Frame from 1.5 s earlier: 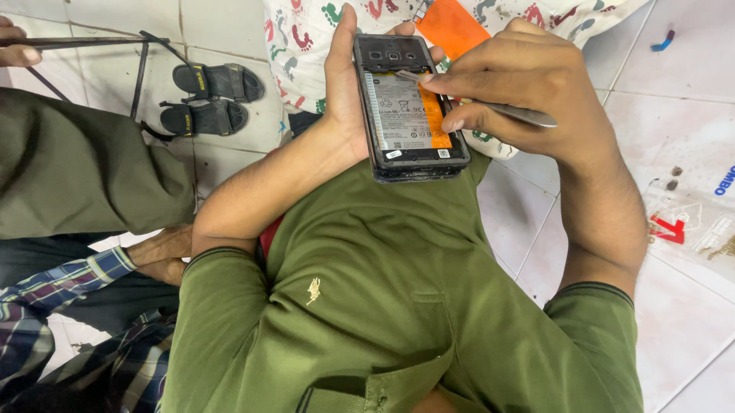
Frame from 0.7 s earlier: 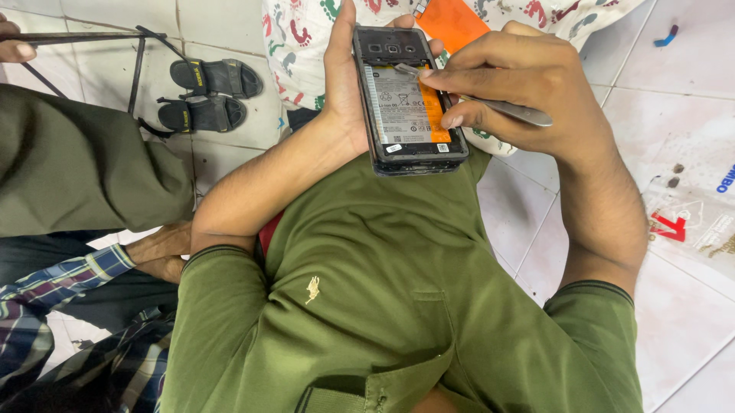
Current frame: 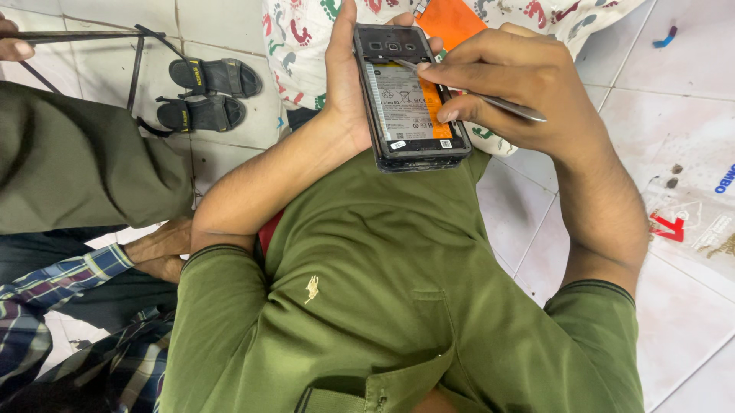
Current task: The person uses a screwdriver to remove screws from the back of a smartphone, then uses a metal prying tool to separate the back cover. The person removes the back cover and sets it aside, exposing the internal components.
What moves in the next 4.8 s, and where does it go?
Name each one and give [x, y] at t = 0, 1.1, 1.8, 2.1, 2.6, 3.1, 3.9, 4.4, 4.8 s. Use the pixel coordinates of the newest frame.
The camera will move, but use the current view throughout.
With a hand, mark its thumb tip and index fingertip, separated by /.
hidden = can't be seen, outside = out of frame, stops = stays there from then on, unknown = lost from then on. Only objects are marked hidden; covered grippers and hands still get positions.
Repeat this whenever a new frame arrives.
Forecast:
smartphone with exposed battery: [410, 100] [403, 79] [409, 92] [409, 94] [410, 97] [427, 120] [432, 121] [432, 121] [427, 125]
black phone frame with camera cover: [410, 96] [414, 75] [433, 92] [434, 93] [428, 92] [449, 120] [464, 133] [470, 134] [454, 131]
left hand: outside/[412, 19] outside [386, 23]/outside [386, 30]/outside [394, 45]/outside [452, 159]/outside [453, 162]/[484, 12] [451, 162]/[488, 14] [455, 142]/outside
right hand: [445, 127]/[434, 77] [404, 161]/[454, 70] [409, 169]/[456, 75] [414, 171]/[454, 80] [404, 167]/[448, 68] [422, 147]/[465, 50] [438, 151]/[466, 65] [442, 153]/[468, 67] [436, 139]/[471, 46]

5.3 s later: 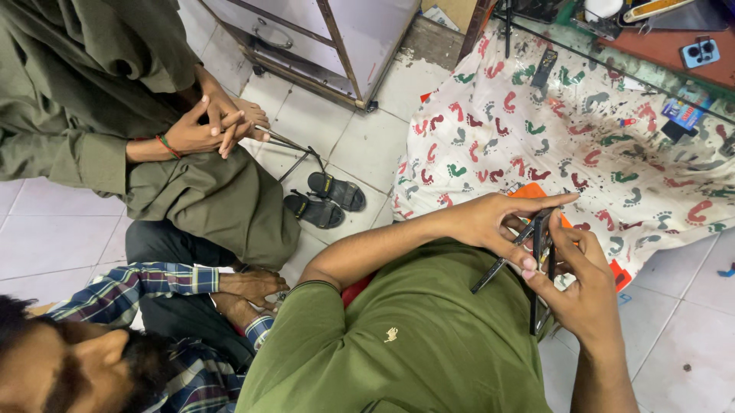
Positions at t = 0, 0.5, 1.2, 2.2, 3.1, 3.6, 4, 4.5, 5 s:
smartphone with exposed battery: [509, 251] [513, 257] [512, 239] [501, 232] [518, 252] [516, 253] stops
black phone frame with camera cover: [542, 270] [546, 277] [570, 249] [555, 239] stops
left hand: [529, 268]/[573, 192] [530, 274]/[578, 200] [527, 243]/[556, 179] [478, 216]/[552, 182] [492, 271]/[566, 212] [490, 278]/[564, 219] [489, 275]/[570, 220] [494, 271]/[570, 222] [499, 266]/[569, 222]
right hand: [525, 268]/[553, 216] [530, 276]/[556, 224] [556, 254]/[598, 204] [554, 253]/[580, 261] [529, 255]/[549, 266] [530, 258]/[543, 267] [529, 259]/[544, 273] [529, 270]/[537, 273] [532, 272]/[535, 275]

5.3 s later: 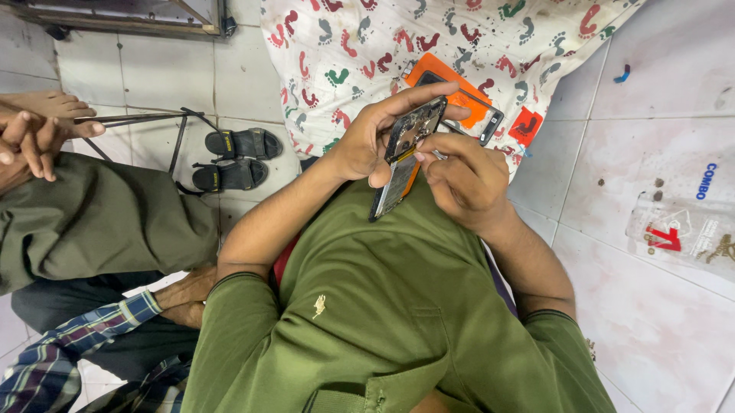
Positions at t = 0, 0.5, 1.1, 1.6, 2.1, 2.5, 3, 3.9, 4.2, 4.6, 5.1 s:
smartphone with exposed battery: [403, 158] [404, 156] [372, 148] [339, 150] [344, 167] [335, 151] [339, 141] [334, 149] [332, 143] [325, 145] [322, 141]
left hand: [370, 185]/[448, 84] [384, 191]/[445, 83] [294, 125]/[394, 39] [244, 172]/[336, 33] [243, 135]/[352, 45] [236, 134]/[333, 38] [244, 116]/[368, 60] [228, 119]/[360, 36] [226, 121]/[359, 39] [220, 121]/[351, 38] [219, 114]/[346, 37]
right hand: [421, 155]/[437, 170] [423, 161]/[426, 171] [421, 207]/[449, 183] [398, 226]/[421, 198] [399, 254]/[420, 233] [398, 226]/[419, 209] [397, 222]/[421, 205] [418, 217]/[429, 204] [453, 225]/[452, 215] [437, 222]/[443, 216] [419, 240]/[439, 181]

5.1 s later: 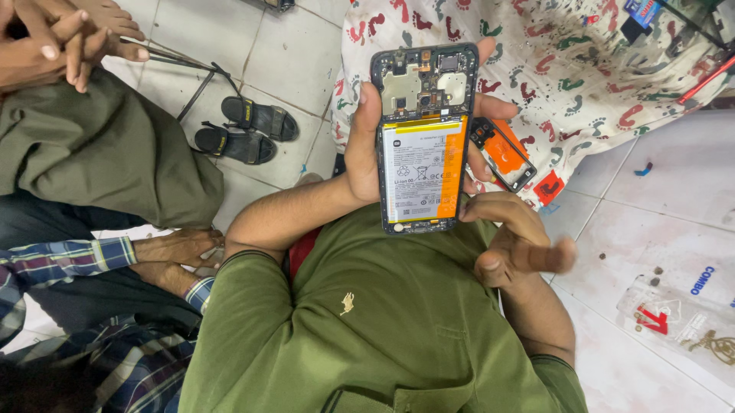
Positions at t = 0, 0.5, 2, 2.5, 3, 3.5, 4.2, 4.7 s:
smartphone with exposed battery: [424, 140] [432, 146] [451, 159] [452, 151] [447, 171] [461, 169] [442, 149] [447, 150]
left hand: [351, 84]/[473, 55] [364, 88]/[483, 64] [391, 102]/[470, 51] [386, 102]/[470, 41] [388, 147]/[462, 36] [386, 152]/[433, 27] [370, 159]/[409, 45] [378, 147]/[424, 52]
right hand: [484, 257]/[517, 208] [434, 231]/[459, 216] [438, 236]/[468, 230] [439, 226]/[470, 213] [442, 251]/[476, 222] [473, 275]/[526, 239] [456, 238]/[491, 213] [450, 244]/[489, 220]

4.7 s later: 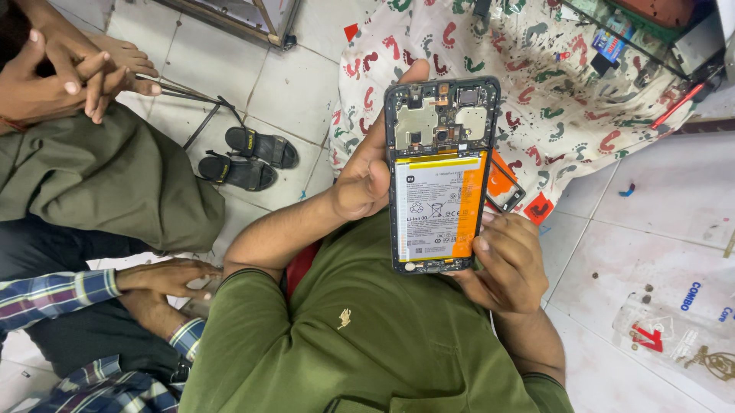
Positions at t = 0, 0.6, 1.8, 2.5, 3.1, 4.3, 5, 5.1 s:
left hand: [377, 173]/[417, 90] [375, 182]/[429, 93] [387, 162]/[420, 95] [383, 175]/[419, 103] [383, 182]/[419, 100] [387, 182]/[421, 98] unknown
right hand: [444, 264]/[480, 241] [434, 268]/[471, 246] [442, 251]/[473, 235] stops

